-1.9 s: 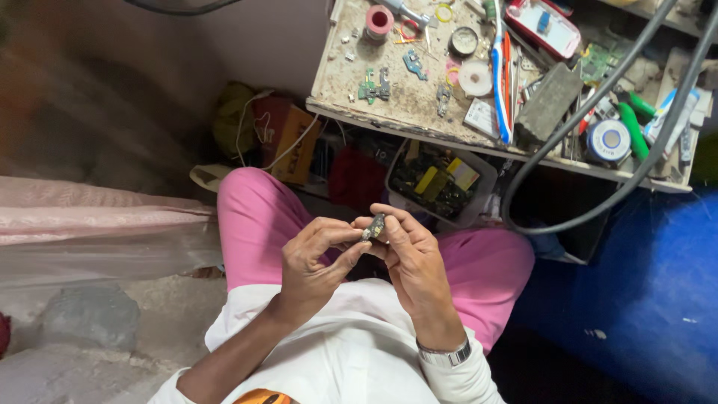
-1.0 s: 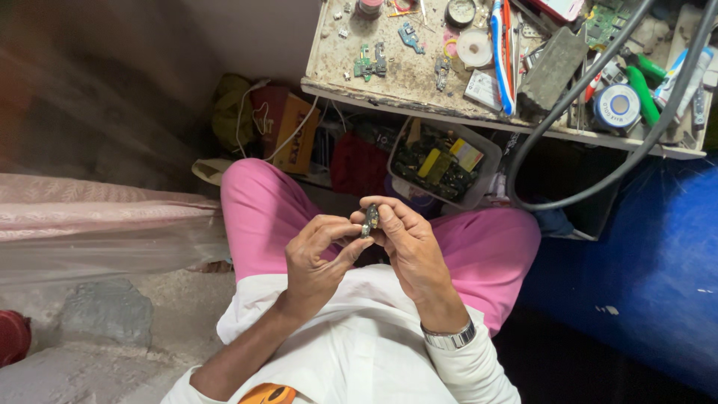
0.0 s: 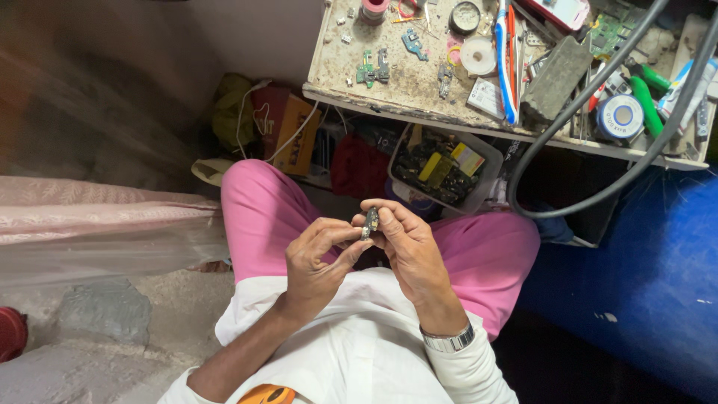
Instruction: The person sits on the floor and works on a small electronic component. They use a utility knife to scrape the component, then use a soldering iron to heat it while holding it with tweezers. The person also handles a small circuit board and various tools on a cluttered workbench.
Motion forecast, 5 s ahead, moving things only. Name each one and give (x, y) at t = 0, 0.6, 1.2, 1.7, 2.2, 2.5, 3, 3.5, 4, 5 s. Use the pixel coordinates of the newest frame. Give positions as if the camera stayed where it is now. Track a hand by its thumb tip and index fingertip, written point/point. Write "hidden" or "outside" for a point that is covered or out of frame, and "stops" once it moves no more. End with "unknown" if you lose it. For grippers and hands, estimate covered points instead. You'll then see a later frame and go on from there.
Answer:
left hand: (367, 244)/(359, 231) (351, 224)/(349, 225) (347, 226)/(353, 222) (344, 225)/(352, 223) (343, 227)/(351, 224) (344, 228)/(352, 225) (342, 226)/(350, 227) (364, 252)/(365, 247) (370, 257)/(371, 250) (365, 252)/(369, 247)
right hand: (387, 211)/(366, 204) (379, 224)/(370, 205) (378, 227)/(375, 205) (377, 229)/(373, 209) (375, 230)/(373, 210) (376, 232)/(374, 212) (374, 233)/(371, 214) (385, 230)/(373, 214) stops

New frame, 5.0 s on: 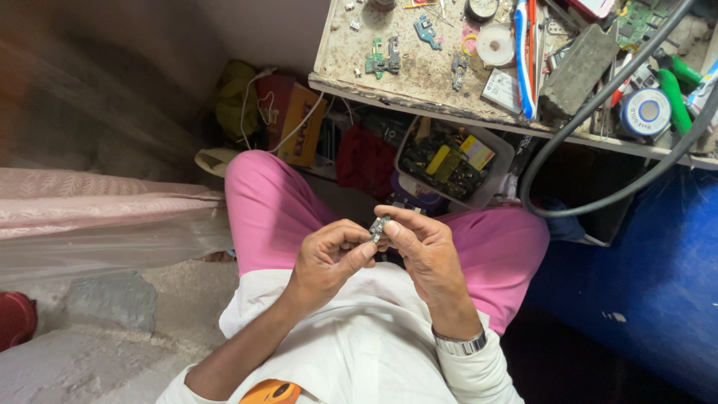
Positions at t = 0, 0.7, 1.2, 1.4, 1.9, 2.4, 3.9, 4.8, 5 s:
small dark circuit board: (378, 229) (364, 226) (364, 229) (364, 228) (365, 218) (376, 188) (407, 115) (415, 101) (415, 101)
orange utility knife: (533, 45) (533, 45) (533, 45) (533, 45) (533, 45) (533, 45) (533, 45) (531, 32) (538, 27)
left hand: (370, 248)/(374, 243) (348, 215)/(358, 216) (349, 216)/(362, 218) (349, 213)/(362, 217) (347, 205)/(362, 211) (352, 184)/(360, 192) (408, 145)/(405, 90) (412, 134)/(419, 86) (410, 133)/(419, 85)
right hand: (392, 228)/(381, 211) (374, 242)/(376, 223) (370, 249)/(375, 228) (369, 247)/(376, 227) (377, 234)/(377, 221) (398, 195)/(388, 201) (445, 161)/(427, 166) (512, 76)/(530, 71) (524, 67)/(537, 72)

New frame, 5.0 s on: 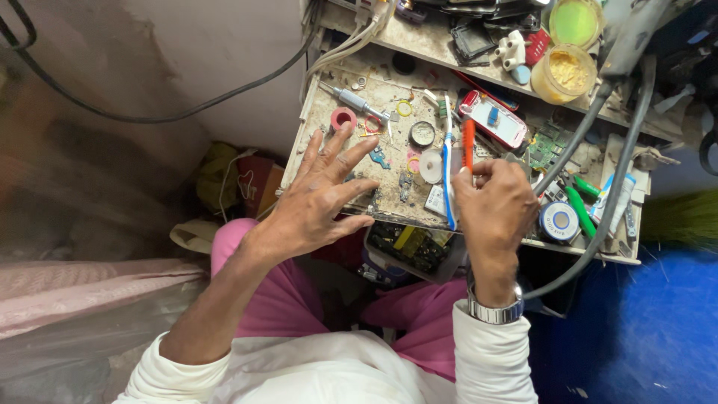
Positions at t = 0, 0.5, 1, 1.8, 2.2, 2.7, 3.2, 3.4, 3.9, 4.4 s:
orange utility knife: (468, 151) (486, 167) (491, 198) (458, 234) (454, 235) (459, 225) (465, 229) (470, 214) (460, 162) (466, 161)
left hand: (370, 226)/(377, 187) (368, 231)/(374, 190) (368, 232)/(373, 191) (367, 233)/(380, 185) (369, 232)/(378, 188) (370, 229)/(377, 187) (371, 201)/(369, 184) (359, 185)/(365, 168) (414, 150)/(421, 95) (418, 150)/(425, 87)
right hand: (466, 170)/(477, 174) (485, 179)/(511, 150) (474, 205)/(495, 181) (439, 233)/(442, 222) (447, 234)/(445, 221) (452, 227)/(456, 213) (458, 232)/(461, 216) (469, 220)/(471, 201) (455, 165)/(461, 150) (464, 160)/(467, 147)

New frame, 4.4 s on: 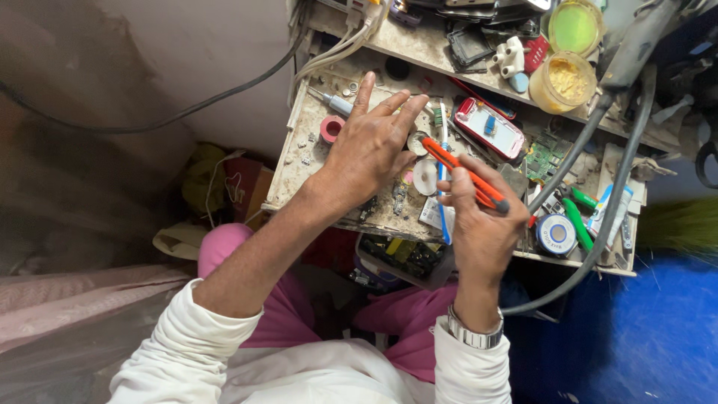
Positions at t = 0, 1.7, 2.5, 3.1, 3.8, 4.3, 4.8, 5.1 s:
small dark circuit board: (368, 208) hidden (391, 202) (376, 223) (367, 226) (365, 226) (359, 223) (353, 222)
orange utility knife: (463, 175) (469, 268) (467, 268) (463, 266) (445, 258) (447, 260) (457, 265) (456, 265)
left hand: (412, 157)/(419, 92) (366, 204)/(373, 197) (376, 210)/(370, 203) (365, 233)/(366, 240) (350, 243)/(357, 225) (354, 238)/(355, 225) stops
right hand: (459, 170)/(463, 156) (476, 272)/(471, 253) (475, 272)/(470, 253) (473, 277)/(472, 254) (450, 275)/(449, 247) (455, 276)/(454, 248) (463, 281)/(463, 255) (464, 281)/(462, 255)

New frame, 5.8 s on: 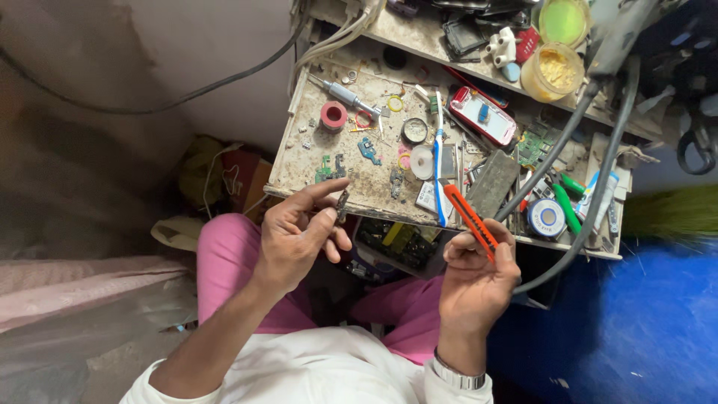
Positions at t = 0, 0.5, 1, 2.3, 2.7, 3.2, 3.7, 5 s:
small dark circuit board: (341, 204) (365, 162) hidden (352, 206) (345, 208) (340, 213) stops
orange utility knife: (473, 223) (465, 179) (469, 171) (448, 164) stops
grey rectangular stone block: (491, 185) (491, 185) (491, 185) (492, 184) (491, 182) (499, 176) (385, 195) (367, 199)
left hand: (331, 212)/(344, 184) (361, 173)/(383, 140) (384, 153)/(397, 142) (345, 213)/(342, 198) (343, 217)/(338, 205) (347, 220)/(339, 207) (348, 223)/(339, 211) (316, 239)/(308, 223)
right hand: (510, 247)/(488, 223) (467, 192)/(466, 171) (473, 180)/(469, 160) (474, 195)/(503, 178) (481, 192)/(504, 182) (481, 189)/(521, 179) (400, 224)/(415, 191) (478, 205)/(487, 199)

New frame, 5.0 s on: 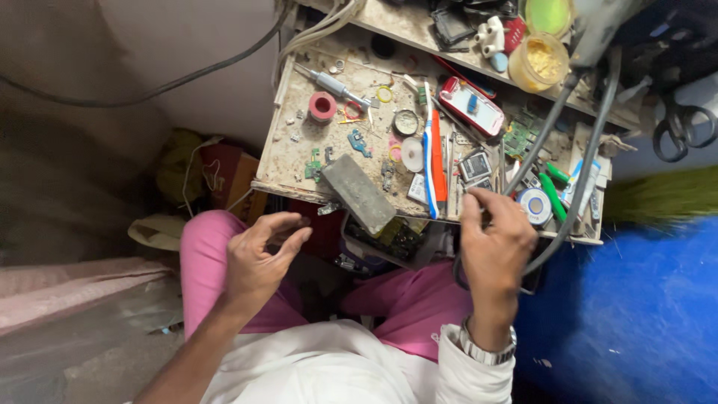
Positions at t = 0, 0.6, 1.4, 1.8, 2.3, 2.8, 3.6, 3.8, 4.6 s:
metal tweezers: (450, 174) (469, 196) (341, 274) (335, 271) (367, 286) (388, 287) (328, 281) (325, 283) (284, 289)
left hand: (306, 235)/(297, 219) (309, 268)/(312, 255) (340, 263)/(355, 258) (311, 239)/(329, 233) (265, 172)/(255, 170) (164, 270)/(145, 262) (327, 265)/(344, 266) (317, 268)/(336, 265) (282, 282)/(292, 281)
right hand: (468, 196)/(476, 190) (466, 229)/(467, 236) (343, 307)/(342, 298) (347, 310)/(341, 304) (377, 320)/(370, 315) (396, 323)/(389, 316) (377, 311)/(371, 295) (525, 248)/(523, 234) (716, 63)/outside

